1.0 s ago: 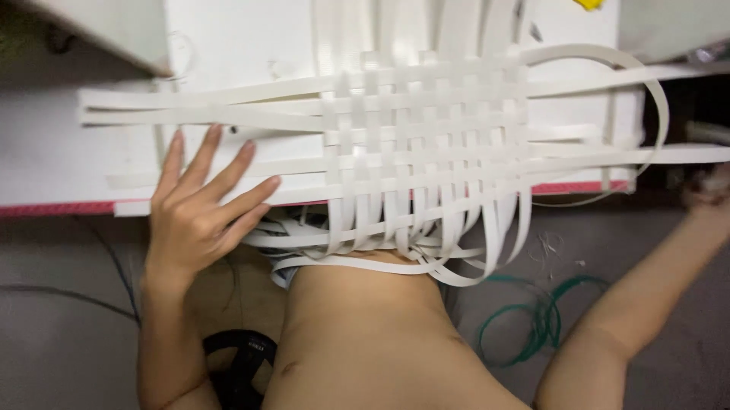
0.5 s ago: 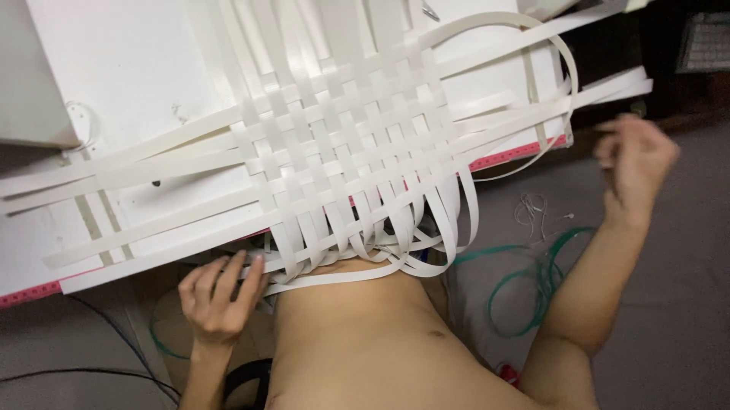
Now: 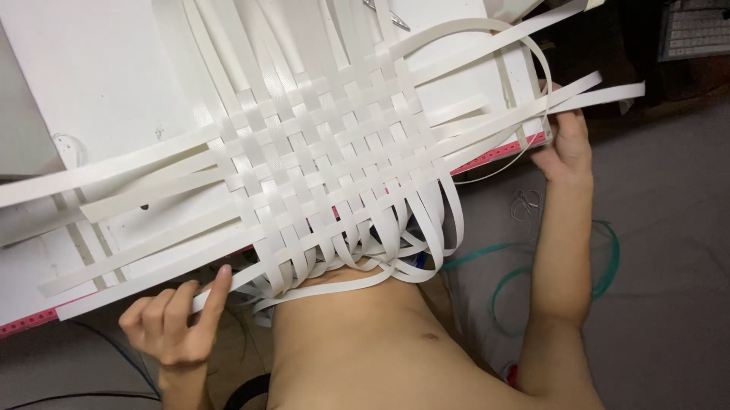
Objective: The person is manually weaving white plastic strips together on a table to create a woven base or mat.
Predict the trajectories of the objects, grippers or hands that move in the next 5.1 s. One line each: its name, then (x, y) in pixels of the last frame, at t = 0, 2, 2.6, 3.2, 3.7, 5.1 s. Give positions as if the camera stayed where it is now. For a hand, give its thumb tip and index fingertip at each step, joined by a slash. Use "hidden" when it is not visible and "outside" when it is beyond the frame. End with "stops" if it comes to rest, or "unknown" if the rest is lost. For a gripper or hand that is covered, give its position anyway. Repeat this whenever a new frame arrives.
long white plastic strip: (348, 223) (358, 222) (367, 216) (356, 226) stops
left hand: (208, 273)/(230, 271) (114, 301)/(113, 289) (117, 316)/(108, 292) (134, 312)/(105, 296) (281, 318)/(282, 307) (241, 275)/(249, 274)

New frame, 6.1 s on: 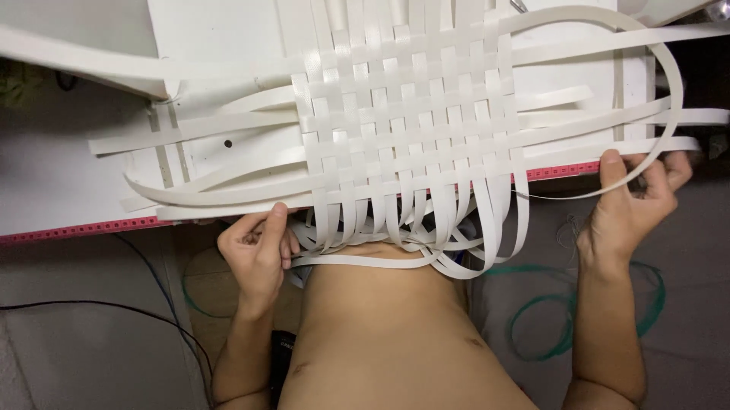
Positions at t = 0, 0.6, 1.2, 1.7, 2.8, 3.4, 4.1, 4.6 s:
woven white plastic strip mat: (408, 116) (413, 123) (416, 114) (408, 98) (396, 83) (393, 75) stops
long white plastic strip: (416, 183) (421, 190) (418, 184) (379, 156) stops
left hand: (282, 206)/(296, 219) (307, 210)/(321, 210) (307, 204)/(320, 189) (361, 212)/(374, 204) (401, 208)/(409, 195) (388, 219)/(407, 194) stops
right hand: (610, 151)/(614, 162) (541, 165)/(546, 163) (496, 192)/(503, 172) (420, 206)/(413, 182) (418, 185)/(397, 157) (404, 162)/(379, 147) (399, 146)/(375, 136) (382, 143)/(355, 139)

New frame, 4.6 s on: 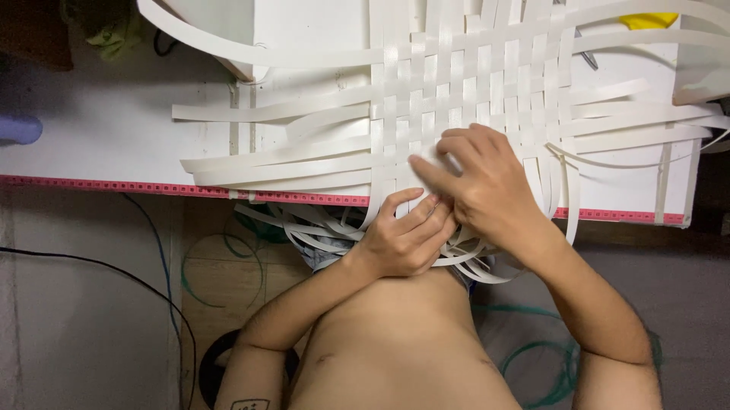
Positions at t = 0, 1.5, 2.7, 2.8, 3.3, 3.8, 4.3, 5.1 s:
left hand: (434, 232)/(456, 217) (441, 230)/(459, 209) (441, 227)/(461, 211) (442, 227)/(461, 210) (439, 233)/(461, 213) (468, 227)/(486, 195) (470, 223)/(486, 191) (469, 226)/(483, 197)
right hand: (444, 162)/(418, 154) (452, 144)/(427, 136) (483, 145)/(452, 144) (487, 144)/(458, 143) (503, 136)/(473, 134) (518, 147)/(486, 138) (511, 135)/(482, 131) (455, 109)/(415, 104)

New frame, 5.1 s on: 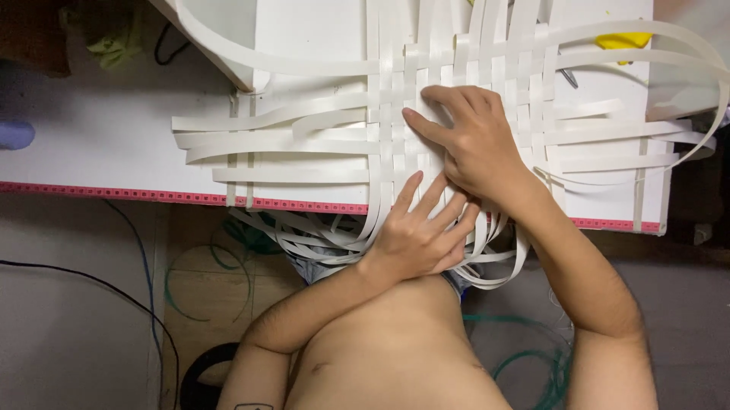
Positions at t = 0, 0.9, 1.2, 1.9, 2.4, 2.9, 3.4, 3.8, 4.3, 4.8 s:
left hand: (462, 233)/(475, 206) (416, 190)/(417, 154) (415, 191)/(416, 157) (409, 193)/(414, 153) (408, 197)/(414, 153) (417, 190)/(415, 153) stops
right hand: (447, 123)/(410, 117) (419, 143)/(405, 137) (411, 133)/(403, 128) (432, 105)/(404, 104) (448, 97)/(417, 81) (446, 93)/(418, 79) (457, 98)/(420, 61) (441, 73)/(417, 51) (416, 57)/(426, 70) (417, 51)/(434, 80)

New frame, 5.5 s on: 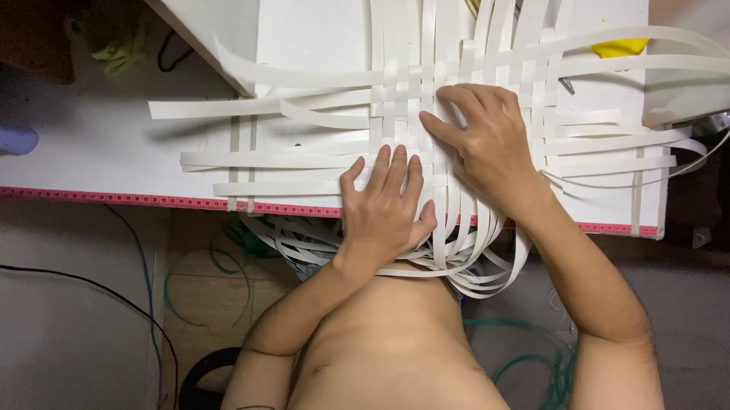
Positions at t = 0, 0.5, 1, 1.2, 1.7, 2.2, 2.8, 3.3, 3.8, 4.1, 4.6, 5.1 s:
left hand: (428, 199)/(418, 161) (426, 200)/(417, 160) (424, 201)/(418, 160) (427, 198)/(416, 159) (427, 199)/(425, 156) (425, 202)/(449, 161) (423, 198)/(447, 159) (423, 197)/(449, 159) (424, 203)/(451, 163) (423, 205)/(451, 164) (425, 205)/(449, 166) (443, 205)/(446, 161)
right hand: (447, 124)/(424, 121) (428, 135)/(407, 132) (422, 139)/(402, 122) (431, 132)/(401, 122) (483, 134)/(448, 121) (491, 128)/(449, 119) (490, 121)/(450, 108) (492, 123)/(459, 104) (515, 130)/(475, 110) (534, 155)/(494, 141) (488, 150)/(462, 143) (487, 136)/(461, 126)

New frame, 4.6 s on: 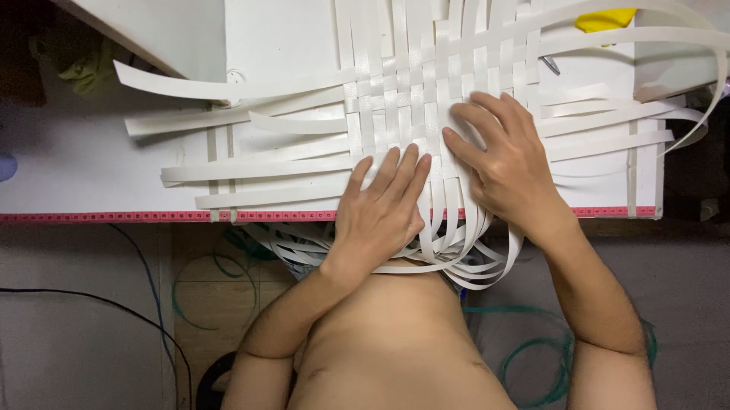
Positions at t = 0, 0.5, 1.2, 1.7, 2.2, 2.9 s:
left hand: (410, 202)/(430, 161) (427, 201)/(427, 156) (427, 203)/(423, 162) (427, 203)/(421, 166) (429, 203)/(424, 161) (428, 203)/(420, 176)
right hand: (469, 142)/(442, 136) (468, 126)/(440, 118) (414, 141)/(397, 129) (415, 126)/(400, 115) (415, 140)/(394, 123) (407, 129)/(381, 122)

